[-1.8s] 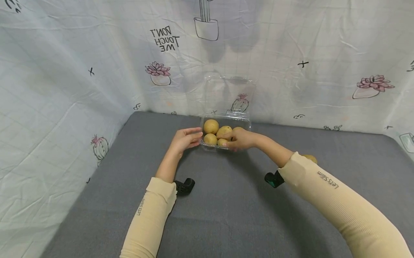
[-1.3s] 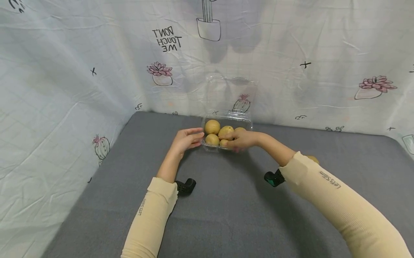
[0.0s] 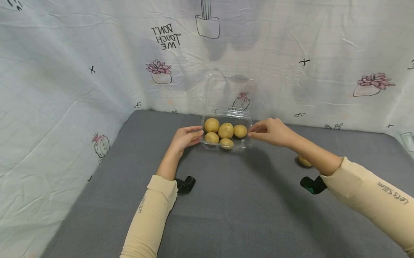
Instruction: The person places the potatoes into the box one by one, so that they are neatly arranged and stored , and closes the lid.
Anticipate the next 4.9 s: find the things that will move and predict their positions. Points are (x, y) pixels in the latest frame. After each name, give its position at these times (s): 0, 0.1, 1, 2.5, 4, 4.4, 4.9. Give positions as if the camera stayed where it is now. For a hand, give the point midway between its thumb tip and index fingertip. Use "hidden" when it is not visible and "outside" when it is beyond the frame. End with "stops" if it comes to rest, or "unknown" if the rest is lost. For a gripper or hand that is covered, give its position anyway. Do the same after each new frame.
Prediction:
oval brownish potato: (306, 161) (306, 161) (310, 159) (307, 158) (251, 135) (242, 133) (240, 137)
right hand: (248, 137) (257, 143) (312, 166) (302, 161) (244, 138) (235, 136) (233, 139)

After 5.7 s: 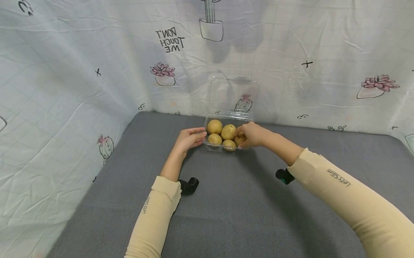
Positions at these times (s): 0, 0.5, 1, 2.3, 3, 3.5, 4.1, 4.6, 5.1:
clear plastic clamshell box: (230, 120) (230, 120) (230, 120) (232, 121) (232, 122) (232, 128) (231, 133) stops
left hand: (204, 131) (204, 131) (204, 131) (204, 130) (198, 124) (193, 116) (201, 122) (203, 134) (204, 132)
right hand: (236, 142) (237, 143) (239, 145) (259, 96) (260, 95) (265, 113) (262, 127) (257, 140) (256, 141)

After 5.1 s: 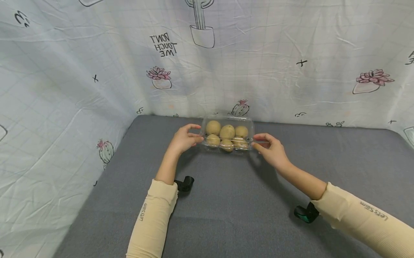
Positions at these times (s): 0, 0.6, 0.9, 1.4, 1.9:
right hand: (252, 141) (252, 142) (247, 150) stops

